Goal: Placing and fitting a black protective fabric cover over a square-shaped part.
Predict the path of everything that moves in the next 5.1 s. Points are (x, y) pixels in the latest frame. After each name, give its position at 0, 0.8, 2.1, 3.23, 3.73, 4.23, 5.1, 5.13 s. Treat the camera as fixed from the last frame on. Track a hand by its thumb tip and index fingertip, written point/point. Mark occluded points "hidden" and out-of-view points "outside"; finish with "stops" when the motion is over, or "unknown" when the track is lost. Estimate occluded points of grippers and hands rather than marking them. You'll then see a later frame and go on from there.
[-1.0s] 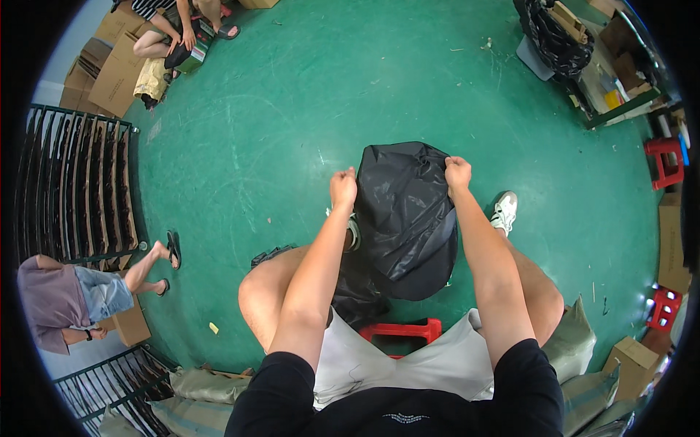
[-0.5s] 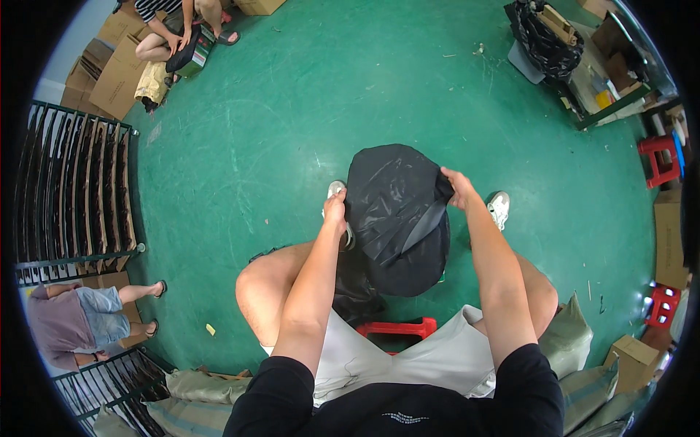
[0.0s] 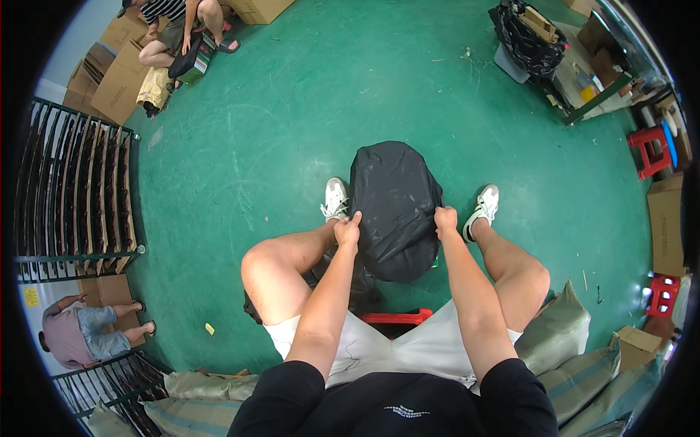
left hand: (359, 212)/(354, 218) (361, 231)/(353, 235) (361, 191)/(347, 180) (375, 159)/(355, 149) (381, 173)/(360, 154) (401, 213)/(384, 191) (393, 297)/(389, 280) (392, 305)/(401, 283)
right hand: (436, 208)/(438, 208) (435, 221)/(438, 221) (436, 224)/(449, 223) (436, 156)/(435, 165) (427, 167)/(428, 172) (421, 190)/(437, 177) (386, 278)/(385, 253) (383, 283)/(382, 258)

